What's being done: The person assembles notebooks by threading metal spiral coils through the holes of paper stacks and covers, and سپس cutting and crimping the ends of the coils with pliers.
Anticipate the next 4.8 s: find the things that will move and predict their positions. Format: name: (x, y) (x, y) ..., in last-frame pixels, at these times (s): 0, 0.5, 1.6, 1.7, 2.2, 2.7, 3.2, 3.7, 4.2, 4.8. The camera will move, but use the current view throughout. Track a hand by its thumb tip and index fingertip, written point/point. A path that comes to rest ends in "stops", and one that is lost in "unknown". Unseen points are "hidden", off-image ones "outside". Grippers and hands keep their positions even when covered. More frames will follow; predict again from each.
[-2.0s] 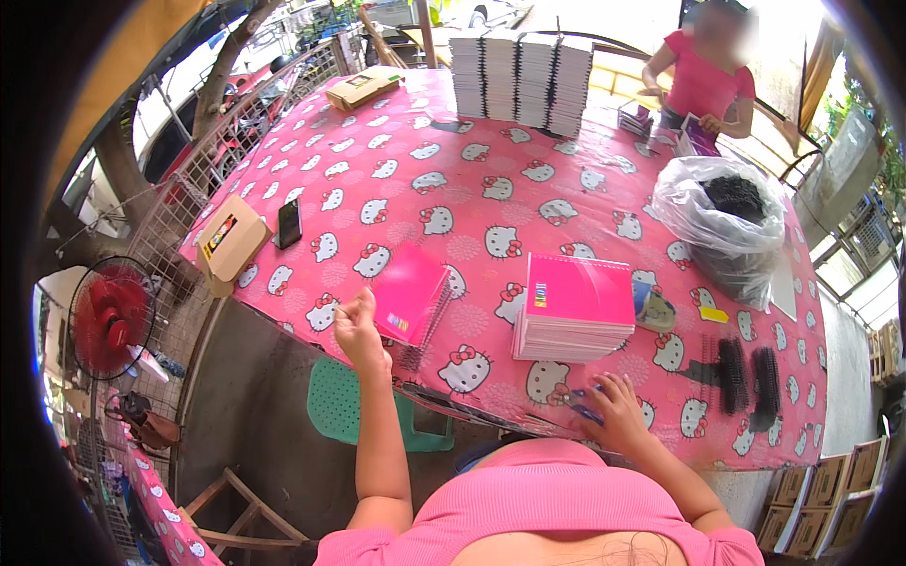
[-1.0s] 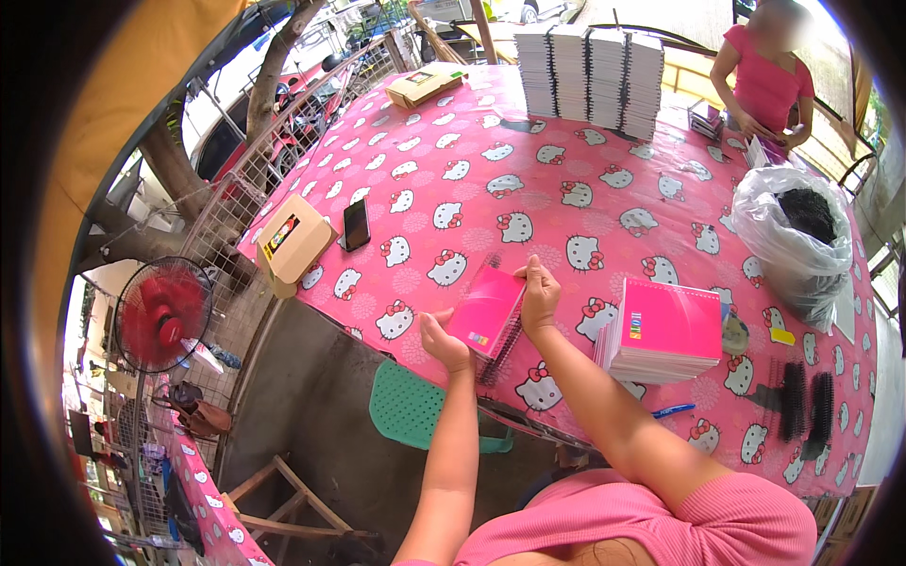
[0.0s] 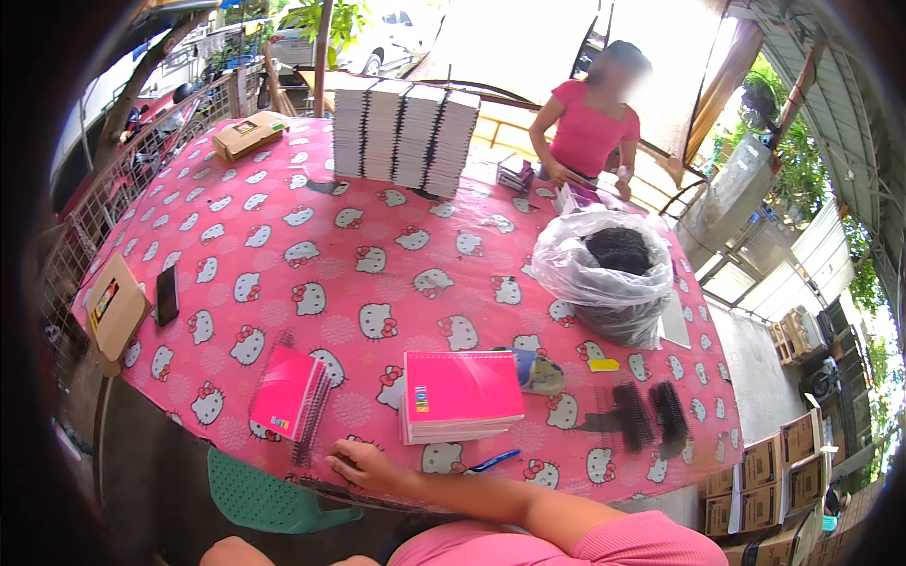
right hand: (330, 458)/(331, 455) (328, 458)/(332, 456) (438, 518)/(433, 508) (466, 519)/(461, 513) (507, 506)/(498, 491) outside outside/(598, 540) (548, 472)/(531, 466) (531, 453)/(517, 458) (525, 429)/(512, 441)

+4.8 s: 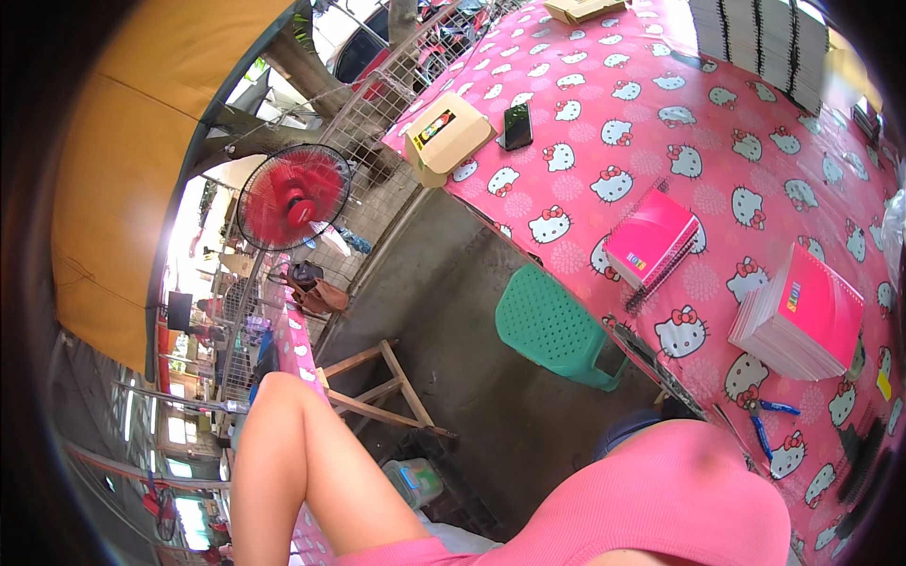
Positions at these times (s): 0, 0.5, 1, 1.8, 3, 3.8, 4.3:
pink notebook with punched pages: (821, 303) (821, 303) (821, 303) (821, 303) (827, 269) (831, 298) (829, 299)

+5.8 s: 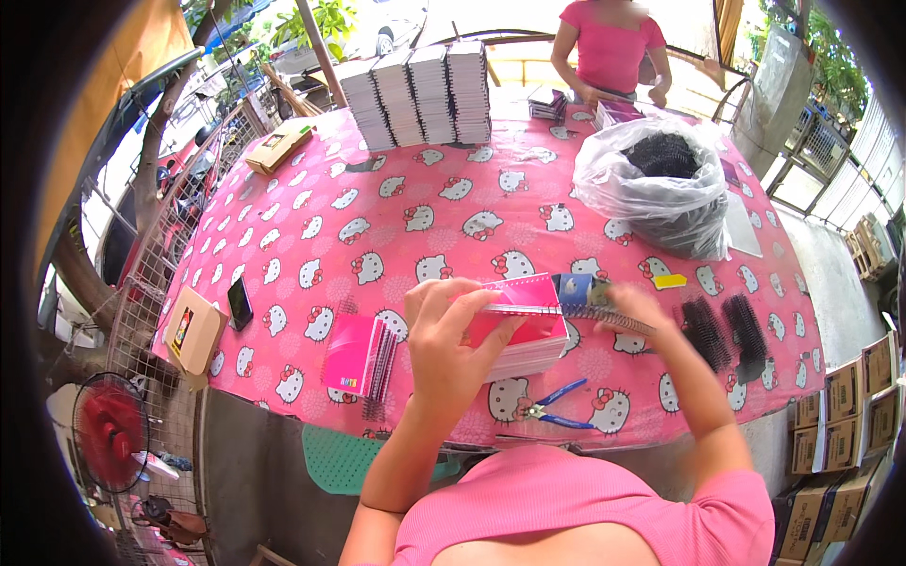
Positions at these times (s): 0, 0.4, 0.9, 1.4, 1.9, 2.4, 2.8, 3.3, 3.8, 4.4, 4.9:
pink notebook with punched pages: (503, 318) (501, 320) (498, 317) (493, 312) (480, 304) (482, 317) (293, 356) (352, 347) stops
pink notebook with punched pages: (529, 291) (529, 291) (529, 291) (529, 291) (529, 291) (529, 291) (529, 291) (505, 311) (523, 297) (515, 306) (521, 299)
blue-handled pliers: (555, 408) (555, 408) (555, 408) (555, 408) (554, 402) (537, 396) (560, 411) (569, 409) stops
blue rubber slipper: (586, 293) (621, 263) (514, 243) (552, 250) (604, 301) stops
black spiral coil: (595, 317) (585, 317) (528, 300) (504, 286) (517, 302) (516, 323) (296, 346) hidden hidden hidden hidden
left hand: (511, 319)/(495, 292) (509, 318)/(489, 297) (469, 307)/(445, 278) (456, 309)/(443, 284) (512, 352)/(503, 339) (500, 359)/(501, 351) (247, 332)/(231, 318) (395, 336)/(373, 303) (462, 308)/(444, 279) (488, 314)/(465, 260) (528, 295)/(523, 286)
right hand: (603, 311)/(610, 287) (594, 267)/(582, 239) (554, 252)/(541, 222) (592, 270)/(589, 248) (556, 417)/(558, 392) (546, 394)/(533, 382) (567, 404)/(574, 379) (541, 290)/(551, 276) (557, 274)/(564, 257) (533, 303)/(553, 280) (668, 320)/(680, 314)

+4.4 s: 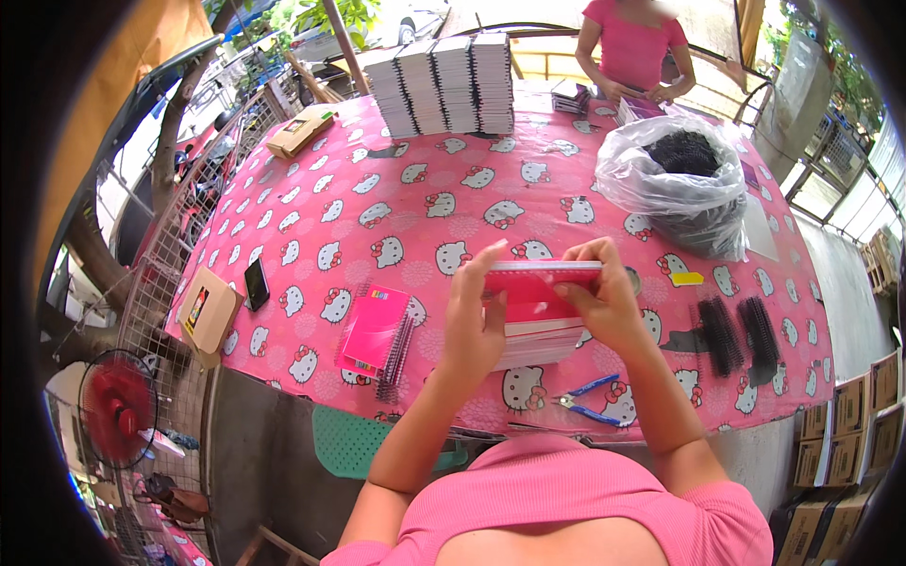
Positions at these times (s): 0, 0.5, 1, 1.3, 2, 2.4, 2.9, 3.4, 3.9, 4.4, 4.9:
pink notebook with punched pages: (541, 284) (540, 278) (531, 280) (532, 279) (528, 290) (547, 282) (542, 288) (535, 290) (516, 273) (524, 290) (371, 311)
blue-handled pliers: (583, 400) (583, 400) (583, 400) (583, 400) (583, 400) (583, 400) (583, 400) (583, 400) (583, 400) (571, 360) (557, 399)
blue rubber slipper: (631, 282) (631, 282) (631, 282) (631, 282) (631, 282) (673, 205) (644, 212) (529, 222) (616, 276) stops
black spiral coil: hidden (702, 320) (623, 270) (619, 282) (617, 295) (621, 289) (587, 267) (553, 276) (563, 263) (555, 294) (398, 323)
left hand: (511, 296)/(491, 241) (551, 279)/(546, 270) (556, 285)/(545, 269) (556, 283)/(545, 269) (551, 292)/(541, 267) (564, 288)/(549, 253) (519, 271)/(503, 239) (489, 281)/(479, 250) (542, 332)/(550, 328) (532, 336)/(530, 325) (335, 325)/(334, 338)
right hand: (554, 289)/(575, 265) (684, 316)/(696, 311) (603, 287)/(601, 260) (602, 290)/(592, 271) (618, 266)/(618, 242) (633, 245)/(638, 222) (604, 239)/(583, 207) (575, 234)/(569, 208) (592, 389)/(598, 355) (567, 377)/(578, 337) (555, 406)/(555, 379)

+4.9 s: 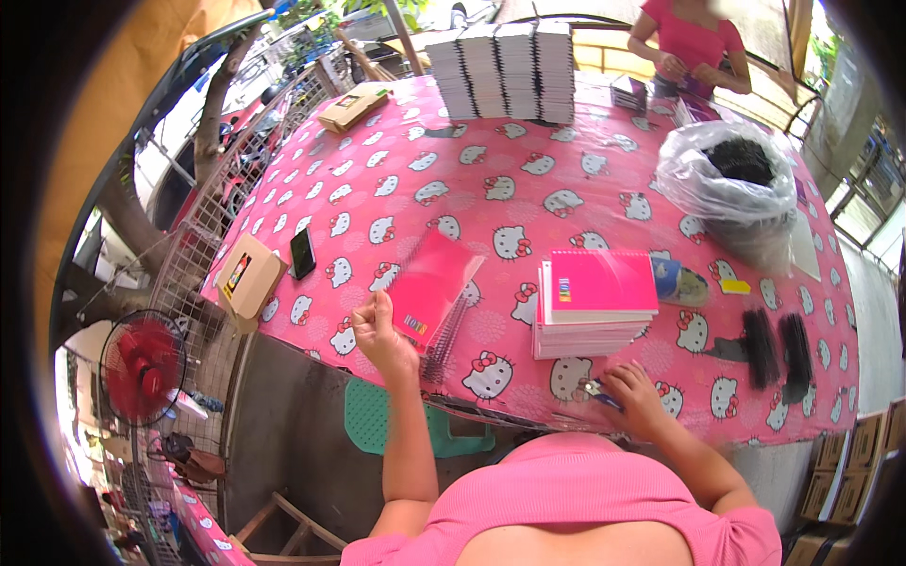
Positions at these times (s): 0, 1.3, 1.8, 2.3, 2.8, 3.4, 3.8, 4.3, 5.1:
pink notebook with punched pages: (429, 286) (417, 311) stops
pink notebook with punched pages: (602, 282) (602, 282) (624, 279) (599, 286) (612, 290) (607, 288) (603, 287) (618, 287) (607, 292)
blue rubber slipper: (678, 282) (678, 282) (678, 282) (678, 282) (678, 282) (678, 282) (678, 282) (678, 282) (694, 227)
black spiral coil: (456, 300) (439, 317) stops
black spiral coil: hidden hidden hidden hidden (713, 304) (694, 282) (691, 295) (692, 293) (678, 297)
left hand: (389, 297)/(387, 310) (350, 322)/(347, 307) (519, 296)/(508, 267) (587, 287)/(570, 228) (613, 288)/(612, 269) (621, 291)/(615, 270) (625, 291)/(616, 274) (631, 290)/(626, 270) (627, 290)/(613, 270)
right hand: (599, 400)/(603, 372) (609, 287)/(614, 264) (648, 279)/(659, 263) (614, 297)/(637, 275) (721, 303)/(741, 296) (714, 305)/(715, 284) (679, 297)/(678, 281) (661, 297)/(670, 273) (686, 258)/(691, 234)

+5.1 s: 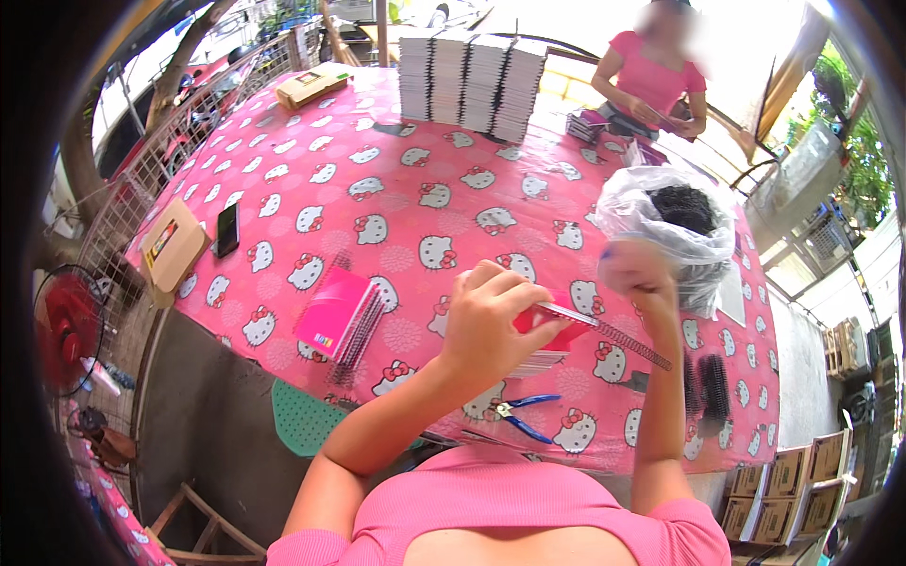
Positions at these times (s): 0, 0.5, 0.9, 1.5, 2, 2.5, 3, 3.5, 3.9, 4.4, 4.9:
pink notebook with punched pages: (541, 320) (557, 318) (543, 321) (533, 313) (528, 310) (524, 311) (524, 312) (525, 315) (328, 274) (334, 302) (336, 307)
blue-handled pliers: (522, 415) (522, 415) (522, 415) (522, 415) (533, 410) (560, 402) (550, 396) (541, 406) (551, 414) stops
blue rubber slipper: (633, 266) (667, 264) (646, 260) (597, 326) (607, 322) stops
black spiral coil: (612, 334) (608, 318) (573, 307) (560, 299) (542, 323) (543, 327) (544, 327) (544, 333) (325, 254) (346, 288) (362, 313)
black spiral coil: hidden hidden hidden hidden hidden hidden hidden hidden hidden (672, 382) (623, 328)
left hand: (559, 320)/(549, 298) (547, 307)/(542, 258) (507, 300)/(496, 262) (517, 303)/(512, 281) (512, 356)/(525, 337) (525, 365)/(512, 353) (533, 363)/(507, 357) (530, 365)/(514, 360) (260, 254)/(254, 235) (390, 287)/(379, 250) (534, 290)/(527, 277)
right hand: (619, 294)/(627, 272) (611, 291)/(611, 261) (593, 275)/(592, 234) (615, 336)/(623, 314) (532, 425)/(544, 396) (548, 423)/(567, 383) (543, 416)/(564, 375) (549, 403)/(537, 396) (573, 405)/(590, 385) (668, 382)/(677, 381) (638, 338)/(642, 322)

